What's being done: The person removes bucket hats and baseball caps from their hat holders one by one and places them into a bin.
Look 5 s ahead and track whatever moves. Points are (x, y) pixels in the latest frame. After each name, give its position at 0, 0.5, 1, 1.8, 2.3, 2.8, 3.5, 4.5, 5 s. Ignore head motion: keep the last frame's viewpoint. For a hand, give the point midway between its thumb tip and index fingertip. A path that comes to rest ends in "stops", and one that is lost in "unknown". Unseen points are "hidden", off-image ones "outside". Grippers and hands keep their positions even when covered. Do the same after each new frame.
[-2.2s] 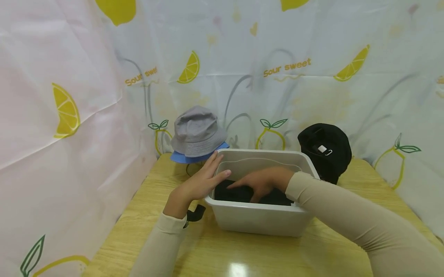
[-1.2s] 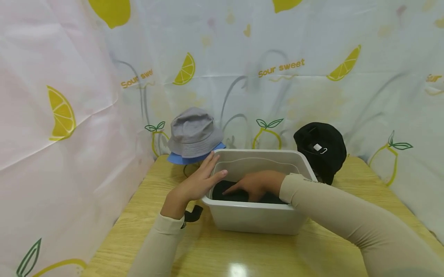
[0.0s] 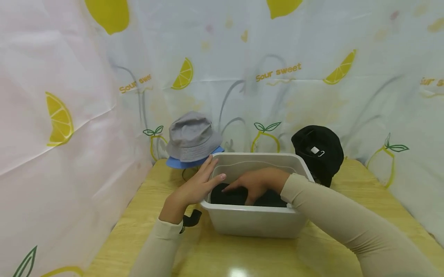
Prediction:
right hand: (231, 200) (228, 192) (235, 169) (275, 141) (295, 144) (312, 144) (323, 139) (319, 141) (327, 139)

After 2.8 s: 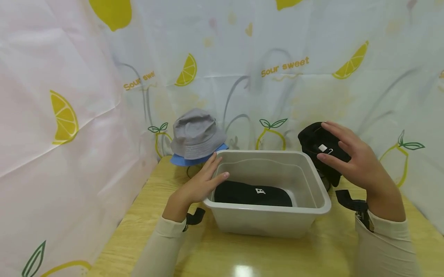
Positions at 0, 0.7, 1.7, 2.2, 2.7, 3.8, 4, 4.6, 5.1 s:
right hand: (320, 143) (331, 137) (327, 139) (336, 137) (344, 138) (344, 142) stops

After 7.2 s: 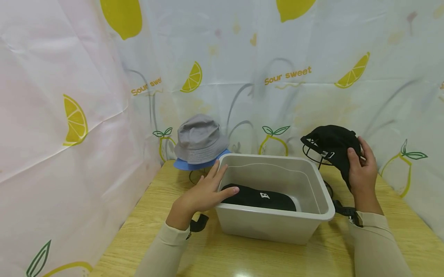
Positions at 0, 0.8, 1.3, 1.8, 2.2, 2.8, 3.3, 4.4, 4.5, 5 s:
black baseball cap with metal buckle: (334, 150) (340, 148) (345, 145) (349, 143) (354, 139) (356, 137) (345, 133) (298, 139) (295, 142) (273, 151)
right hand: (353, 144) (357, 142) (361, 140) (366, 138) (372, 135) (375, 132) (361, 122) (302, 127) (298, 128) (274, 138)

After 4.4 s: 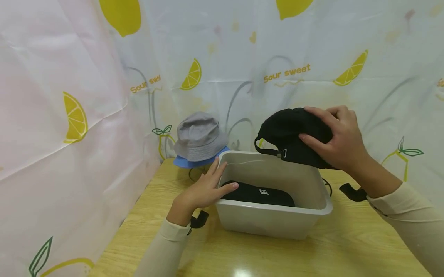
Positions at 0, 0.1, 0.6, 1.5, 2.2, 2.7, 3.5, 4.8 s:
black baseball cap with metal buckle: (297, 137) (293, 139) (272, 148) (260, 163) (257, 170) (256, 180) (252, 186) (253, 192)
right hand: (301, 124) (297, 126) (273, 136) (254, 153) (249, 163) (246, 169) (245, 176) (242, 195)

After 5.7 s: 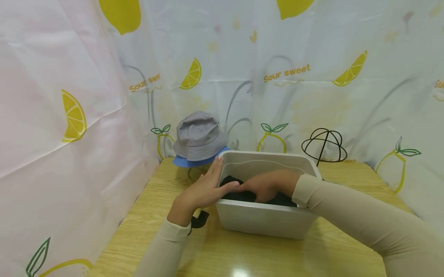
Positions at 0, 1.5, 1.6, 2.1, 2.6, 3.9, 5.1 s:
right hand: (238, 200) (236, 201) (236, 201) (242, 195) (252, 189) (294, 179) (303, 180)

